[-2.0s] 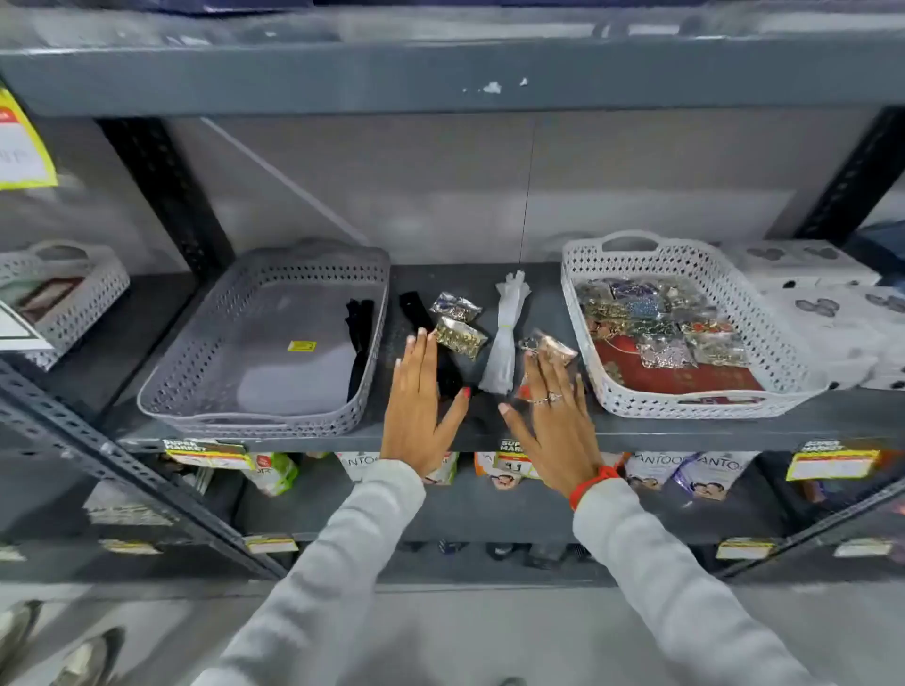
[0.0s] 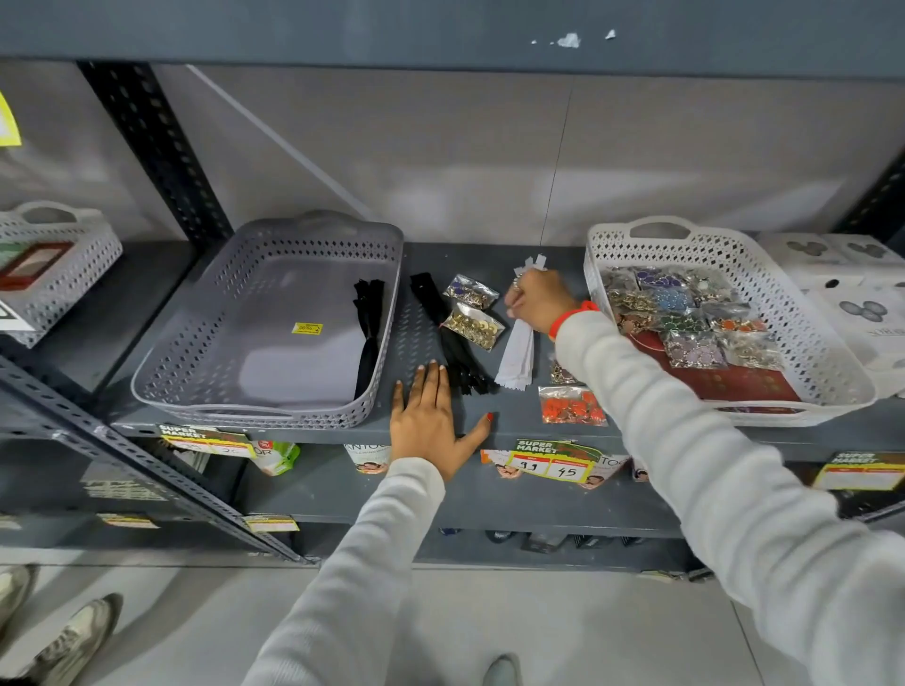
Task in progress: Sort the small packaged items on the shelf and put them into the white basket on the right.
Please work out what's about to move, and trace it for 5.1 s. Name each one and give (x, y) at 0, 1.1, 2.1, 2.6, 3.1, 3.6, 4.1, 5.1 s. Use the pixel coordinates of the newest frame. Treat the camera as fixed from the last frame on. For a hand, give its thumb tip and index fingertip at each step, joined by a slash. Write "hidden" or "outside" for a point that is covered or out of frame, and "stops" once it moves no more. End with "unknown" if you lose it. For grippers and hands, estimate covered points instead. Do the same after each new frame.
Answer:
gold bead packet: (474, 325) (565, 335) (574, 334) stops
blue bead packet: (471, 293) (471, 293) (542, 260) (553, 304) (564, 307) stops
white cable tie bundle: (522, 332) (522, 332) (522, 332) (522, 332) (514, 326) (453, 304) (441, 286) (464, 312)
black cable tie bundle: (448, 334) (448, 334) (448, 334) (448, 334) (448, 334) (448, 334) (436, 324) (425, 297)
left hand: (488, 412)/(439, 362) (487, 407)/(438, 362) (483, 415)/(436, 383) (482, 412)/(436, 377) (486, 411)/(438, 394) (480, 394)/(439, 398) (482, 397)/(441, 399) (491, 413)/(450, 364)
right hand: (523, 309)/(517, 307) (553, 288)/(554, 282) (554, 235)/(551, 237) (557, 265)/(558, 262) (515, 322)/(527, 291) (458, 313)/(463, 303) (434, 307)/(437, 290) (560, 353)/(557, 351)

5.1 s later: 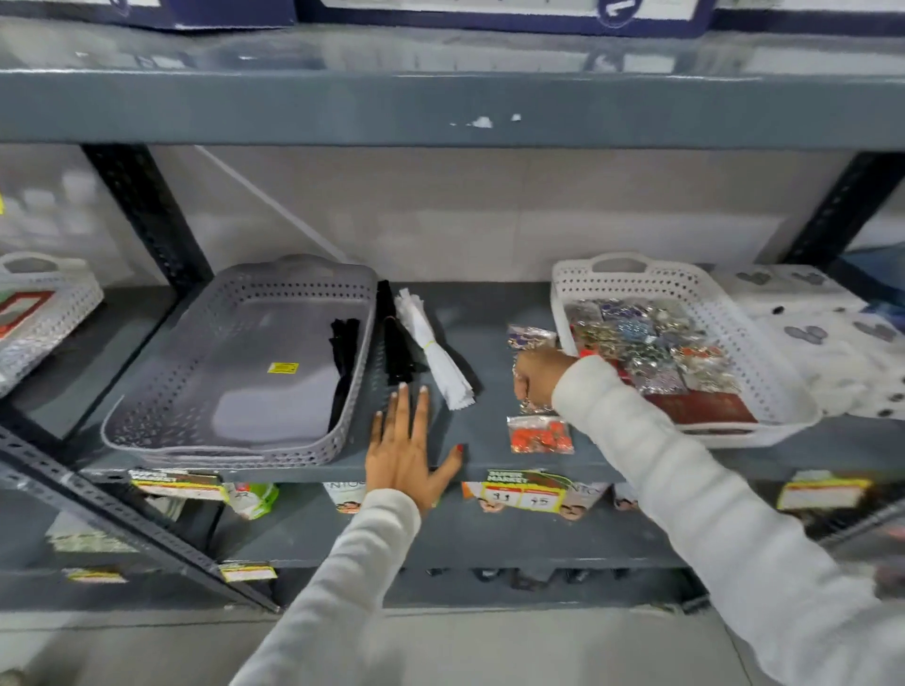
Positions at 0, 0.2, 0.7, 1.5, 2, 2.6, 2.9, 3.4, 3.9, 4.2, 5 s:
gold bead packet: (536, 364) (536, 364) (536, 364) (536, 364) (536, 364) (536, 364) (536, 364) (570, 315) (676, 411) (664, 407) (664, 407)
blue bead packet: (530, 337) (530, 337) (530, 337) (530, 337) (530, 337) (530, 337) (530, 337) (530, 337) (530, 337) (530, 337) (544, 297)
orange bead packet: (540, 436) (536, 436) (611, 334) (603, 376) stops
silver and brown bead packet: (532, 406) (532, 406) (532, 406) (532, 406) (584, 318) (616, 406) stops
left hand: (459, 444)/(419, 398) (493, 432)/(441, 382) (499, 439)/(442, 389) stops
right hand: (523, 382)/(521, 381) (540, 397)/(534, 397) (642, 312)/(623, 313) (542, 364)/(533, 358) (608, 292)/(586, 290) (611, 330)/(592, 335) (542, 328)/(529, 333) (596, 301)/(576, 294) (670, 391)/(660, 383) (608, 302)/(595, 318) (578, 273)/(550, 276)

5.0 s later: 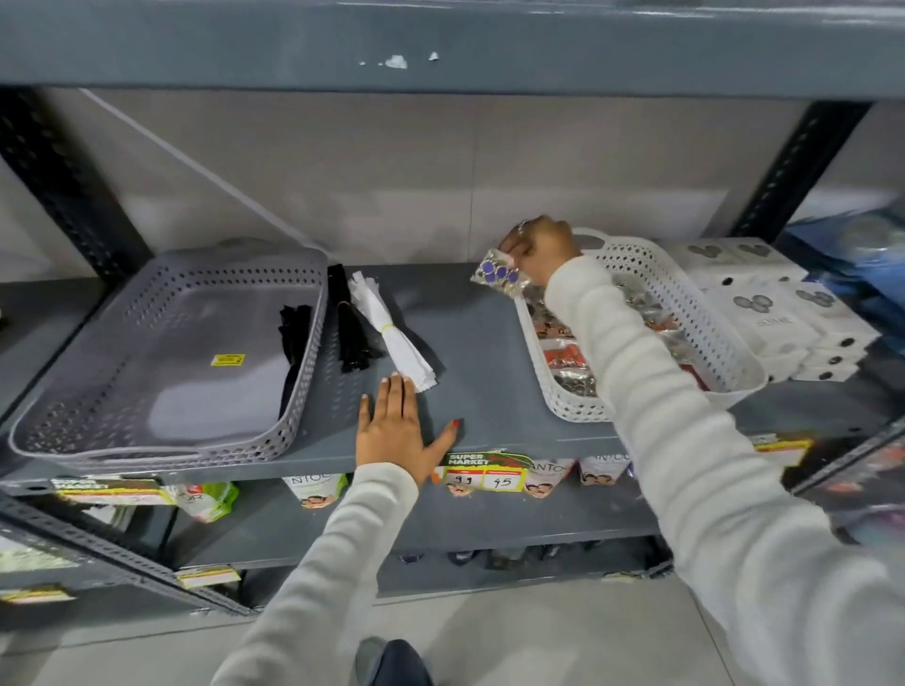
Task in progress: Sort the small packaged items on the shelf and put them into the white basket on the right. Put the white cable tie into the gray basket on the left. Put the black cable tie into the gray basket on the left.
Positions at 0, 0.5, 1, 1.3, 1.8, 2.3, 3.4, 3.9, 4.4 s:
blue bead packet: (499, 273) (681, 359) (670, 377) stops
white cable tie bundle: (390, 330) (390, 330) (390, 330) (390, 330) (388, 330) (360, 278) (249, 321) stops
black cable tie bundle: (348, 318) (348, 318) (348, 318) (348, 318) (348, 318) (348, 318) (348, 318) (345, 288) (264, 244)
left hand: (458, 421)/(402, 374) (454, 418)/(401, 374) (452, 417)/(398, 373) (414, 375)/(388, 360) (406, 312)/(365, 303) (357, 250)/(367, 253) (337, 273)/(335, 276) (351, 307)/(347, 305) (273, 239)/(289, 233)
right hand: (533, 248)/(506, 252) (688, 333)/(682, 328) (654, 322)/(641, 320) (494, 363)/(494, 349) (460, 392)/(482, 366) (460, 394)/(479, 367) (460, 394)/(481, 376) (456, 401)/(479, 392) (459, 399)/(479, 369)

